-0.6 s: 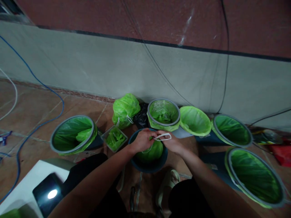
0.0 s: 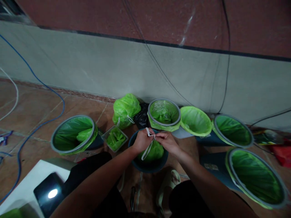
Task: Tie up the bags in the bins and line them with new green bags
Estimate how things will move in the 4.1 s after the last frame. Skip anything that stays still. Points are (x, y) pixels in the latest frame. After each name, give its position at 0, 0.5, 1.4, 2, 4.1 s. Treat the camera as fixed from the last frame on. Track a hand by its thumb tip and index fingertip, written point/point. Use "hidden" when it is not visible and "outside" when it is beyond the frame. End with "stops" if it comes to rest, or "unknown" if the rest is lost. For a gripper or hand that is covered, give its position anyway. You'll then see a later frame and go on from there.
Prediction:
left hand: (153, 136)/(154, 137) (156, 137)/(155, 140) (148, 132)/(146, 137) (161, 140)/(158, 140) (155, 139)/(154, 137)
right hand: (155, 138)/(153, 139) (162, 134)/(161, 136) (166, 130)/(166, 132) (162, 127)/(160, 133) (155, 138)/(155, 138)

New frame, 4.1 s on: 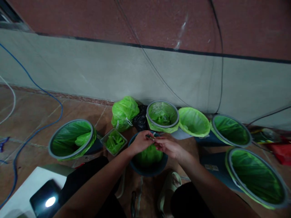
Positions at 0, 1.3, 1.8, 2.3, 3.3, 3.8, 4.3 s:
filled green drawstring trash bag: (149, 156) (148, 154) (148, 154) (150, 153) (145, 132) (124, 111) hidden
left hand: (154, 141)/(154, 140) (145, 159)/(146, 143) (150, 143)/(150, 146) (150, 149)/(151, 149) (109, 118)/(108, 115) (107, 112)/(121, 113) unknown
right hand: (154, 140)/(154, 140) (151, 162)/(148, 140) (151, 154)/(149, 157) (153, 139)/(153, 142) (155, 120)/(152, 124) unknown

